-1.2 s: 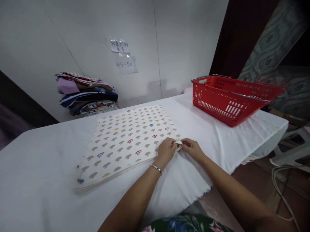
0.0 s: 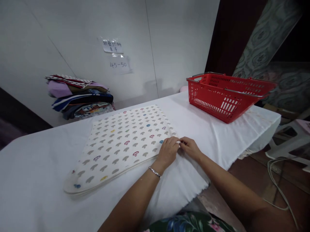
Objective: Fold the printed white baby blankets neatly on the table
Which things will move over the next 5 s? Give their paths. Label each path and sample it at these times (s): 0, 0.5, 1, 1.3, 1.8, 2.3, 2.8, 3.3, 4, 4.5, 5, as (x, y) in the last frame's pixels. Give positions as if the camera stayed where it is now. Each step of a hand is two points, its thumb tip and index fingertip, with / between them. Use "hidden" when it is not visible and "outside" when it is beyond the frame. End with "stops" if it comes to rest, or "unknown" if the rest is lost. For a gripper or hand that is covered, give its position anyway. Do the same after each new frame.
left hand: (177, 146)/(179, 147) (178, 144)/(178, 146) (173, 147)/(178, 143) (174, 146)/(176, 146) (170, 149)/(173, 149) (174, 149)/(175, 150) (174, 150)/(175, 152) (171, 152)/(175, 152) (169, 152)/(172, 152) (169, 153)/(170, 154) (167, 154)/(171, 154)
right hand: (181, 144)/(177, 143) (180, 147)/(179, 146) (183, 146)/(181, 148) (180, 148)/(179, 146) (181, 147)/(179, 146) (182, 148)/(180, 147) (183, 149)/(180, 148) (184, 151)/(181, 150) stops

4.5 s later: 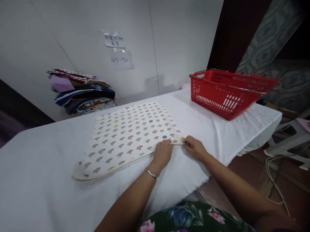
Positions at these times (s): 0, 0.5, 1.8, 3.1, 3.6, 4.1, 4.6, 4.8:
right hand: (187, 146)/(184, 145) (187, 145)/(185, 145) (187, 145)/(183, 143) (185, 144)/(181, 144) (185, 145)/(180, 144) (186, 146)/(181, 145) (184, 138)/(185, 141) (185, 140)/(183, 135)

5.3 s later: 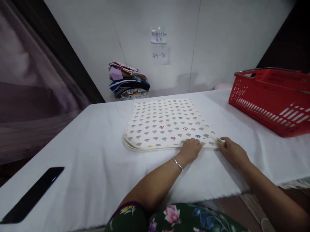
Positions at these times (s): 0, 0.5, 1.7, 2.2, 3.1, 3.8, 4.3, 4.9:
left hand: (196, 148)/(198, 149) (186, 145)/(187, 146) (186, 145)/(187, 146) (183, 144)/(186, 146) (186, 144)/(186, 146) (186, 145)/(188, 146) (188, 144)/(188, 146) (186, 145)/(189, 147)
right hand: (218, 143)/(219, 139) (200, 146)/(197, 146) (199, 144)/(196, 145) (197, 147)/(195, 146) (196, 145)/(195, 146) (198, 145)/(196, 147) (196, 146)/(195, 146) (198, 146)/(197, 149)

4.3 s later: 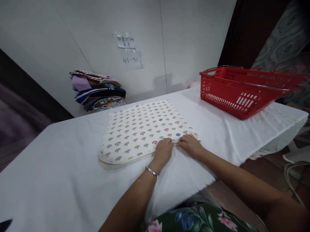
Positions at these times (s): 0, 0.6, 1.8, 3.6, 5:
left hand: (172, 145)/(173, 147) (170, 147)/(173, 148) (173, 147)/(174, 149) (175, 151)/(181, 149) (179, 149)/(179, 150)
right hand: (180, 145)/(178, 146) (181, 145)/(181, 148) (184, 147)/(179, 146) (188, 125)/(192, 124) (171, 107)/(174, 107)

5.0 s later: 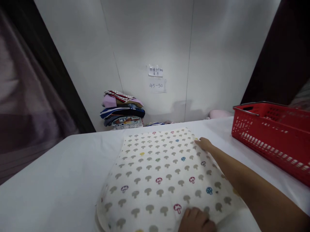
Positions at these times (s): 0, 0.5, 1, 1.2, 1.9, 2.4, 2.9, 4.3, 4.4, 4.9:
white mushroom-print baby blanket: (161, 169) (162, 173) (163, 176) (164, 178) (166, 176) stops
left hand: (208, 223)/(208, 227) (207, 229)/(218, 224) (215, 227)/(215, 224) (218, 222)/(214, 220) (213, 213)/(215, 215) (217, 221)/(221, 221) (217, 214)/(217, 218) (221, 223)/(222, 221) (220, 223)/(223, 219) (219, 222)/(223, 222)
right hand: (195, 140)/(198, 140) (229, 188)/(230, 179) (248, 200)/(242, 193) (247, 215)/(236, 207) (242, 209)/(236, 206) (240, 205)/(237, 208) (243, 214)/(235, 211) (244, 216)/(238, 213) (243, 217)/(238, 211) (255, 222)/(246, 216)

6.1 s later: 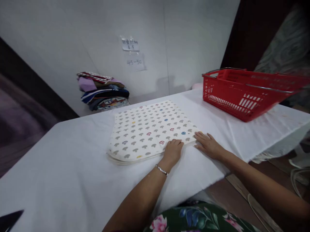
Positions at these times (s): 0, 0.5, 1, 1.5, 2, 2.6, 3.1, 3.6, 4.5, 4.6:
left hand: (181, 147)/(184, 145) (162, 153)/(164, 149) (161, 150)/(163, 151) (157, 152)/(164, 151) (162, 150)/(163, 151) (161, 150)/(162, 152) stops
right hand: (195, 146)/(192, 136) (173, 144)/(168, 146) (171, 149)/(168, 149) (172, 146)/(169, 148) (170, 150)/(166, 150) (169, 148)/(168, 150) (169, 147)/(167, 149) (169, 147)/(168, 149) (169, 150)/(168, 152) (169, 149)/(168, 152)

